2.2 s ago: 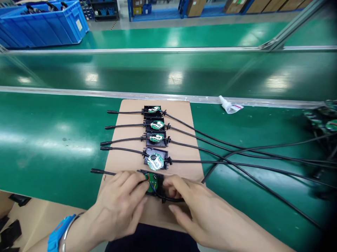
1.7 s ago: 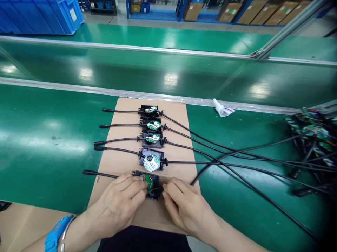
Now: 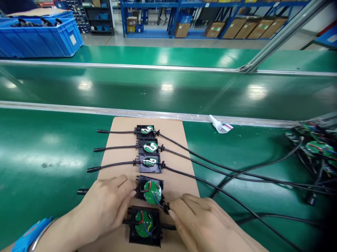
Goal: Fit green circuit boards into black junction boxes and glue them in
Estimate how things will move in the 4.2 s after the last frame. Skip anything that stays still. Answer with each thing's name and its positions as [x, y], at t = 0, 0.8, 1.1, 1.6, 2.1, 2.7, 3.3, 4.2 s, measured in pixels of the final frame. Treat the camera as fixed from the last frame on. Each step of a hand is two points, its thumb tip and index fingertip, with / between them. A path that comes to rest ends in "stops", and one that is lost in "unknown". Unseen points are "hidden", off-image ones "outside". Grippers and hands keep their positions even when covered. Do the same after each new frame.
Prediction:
round green circuit board with cables: [152, 192] [148, 183] [148, 185] [149, 184] [150, 185] [151, 184] [150, 181] [149, 185]
left hand: [130, 192]/[134, 195] [132, 185]/[141, 184] [128, 191]/[135, 188] [129, 203]/[143, 183] [143, 197]/[152, 193] [140, 201]/[154, 192] [137, 205]/[160, 185] [129, 167]/[132, 171]
right hand: [185, 218]/[179, 227] [161, 200]/[149, 191] [159, 199]/[150, 192] [159, 199]/[150, 193] [171, 199]/[168, 199] [171, 188]/[172, 200] [173, 185]/[164, 187] [176, 174]/[168, 173]

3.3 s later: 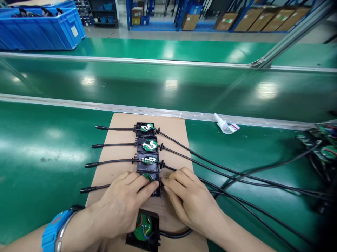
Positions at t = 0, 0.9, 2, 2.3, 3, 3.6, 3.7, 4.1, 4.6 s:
round green circuit board with cables: [148, 160] [152, 163] [146, 160] [147, 161] [148, 159] [149, 158] [149, 159] [150, 159] [145, 168]
left hand: [133, 203]/[158, 184] [126, 165]/[129, 169] [125, 166]/[130, 168] [125, 170]/[140, 157] [141, 173]/[147, 171] [139, 173]/[154, 166] [139, 173]/[155, 165] [143, 173]/[156, 164] [129, 142]/[130, 143]
right hand: [170, 185]/[161, 186] [174, 174]/[165, 172] [154, 166]/[149, 166] [153, 168]/[148, 165] [163, 166]/[163, 171] [165, 166]/[160, 170] [164, 164]/[162, 169] [165, 161]/[158, 166] [171, 149]/[165, 145]

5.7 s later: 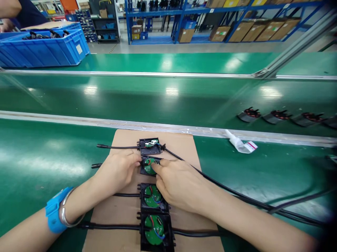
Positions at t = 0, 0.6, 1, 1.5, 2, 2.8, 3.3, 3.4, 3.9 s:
round green circuit board with cables: [151, 166] [151, 167] [152, 169] [154, 174] [154, 174] [156, 173] [157, 177] [153, 183] [153, 183]
round green circuit board with cables: [152, 143] [152, 143] [152, 143] [152, 143] [152, 143] [152, 143] [152, 143] [152, 143] [155, 153]
black junction box: [152, 167] [153, 168] [153, 170] [154, 175] [155, 176] [155, 175] [157, 178] [155, 183] [155, 183]
left hand: [136, 161]/[144, 161] [134, 170]/[145, 162] [136, 177]/[147, 168] [146, 184]/[152, 185] [145, 188]/[153, 186] [144, 187]/[161, 178] [147, 185]/[165, 181] [143, 174]/[159, 166] [133, 147]/[137, 149]
right hand: [160, 175]/[157, 175] [159, 178]/[155, 174] [161, 182]/[156, 178] [171, 186]/[168, 188] [172, 177]/[171, 185] [174, 175]/[168, 178] [175, 177]/[171, 184] [175, 170]/[170, 173] [175, 151]/[167, 152]

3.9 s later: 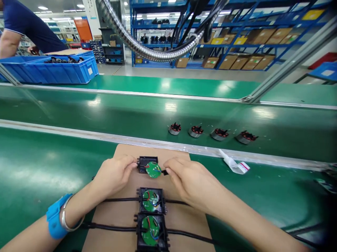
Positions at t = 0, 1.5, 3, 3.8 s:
round green circuit board with cables: [153, 169] [146, 163] [148, 173] [146, 174]
black junction box: [148, 165] [147, 163] [148, 172] [146, 174]
left hand: [133, 163]/[136, 165] [137, 160]/[139, 163] [132, 174]/[143, 165] [139, 182]/[142, 183]
right hand: [171, 168]/[164, 169] [150, 166]/[151, 170] [159, 182]/[150, 173] [159, 174]/[158, 180]

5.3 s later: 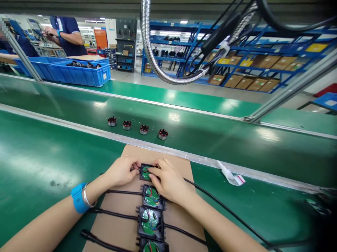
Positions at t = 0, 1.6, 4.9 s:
round green circuit board with cables: [151, 248] [151, 237] hidden
left hand: [136, 171]/[140, 168] [104, 236]/[111, 232] outside
right hand: [152, 174]/[149, 173] outside unknown

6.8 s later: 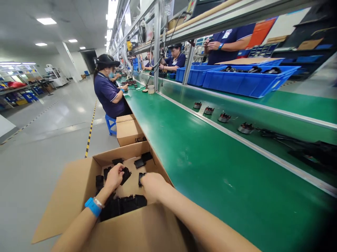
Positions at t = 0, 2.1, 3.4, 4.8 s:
black junction box: [124, 175] outside hidden hidden
left hand: [125, 172]/[124, 170] outside unknown

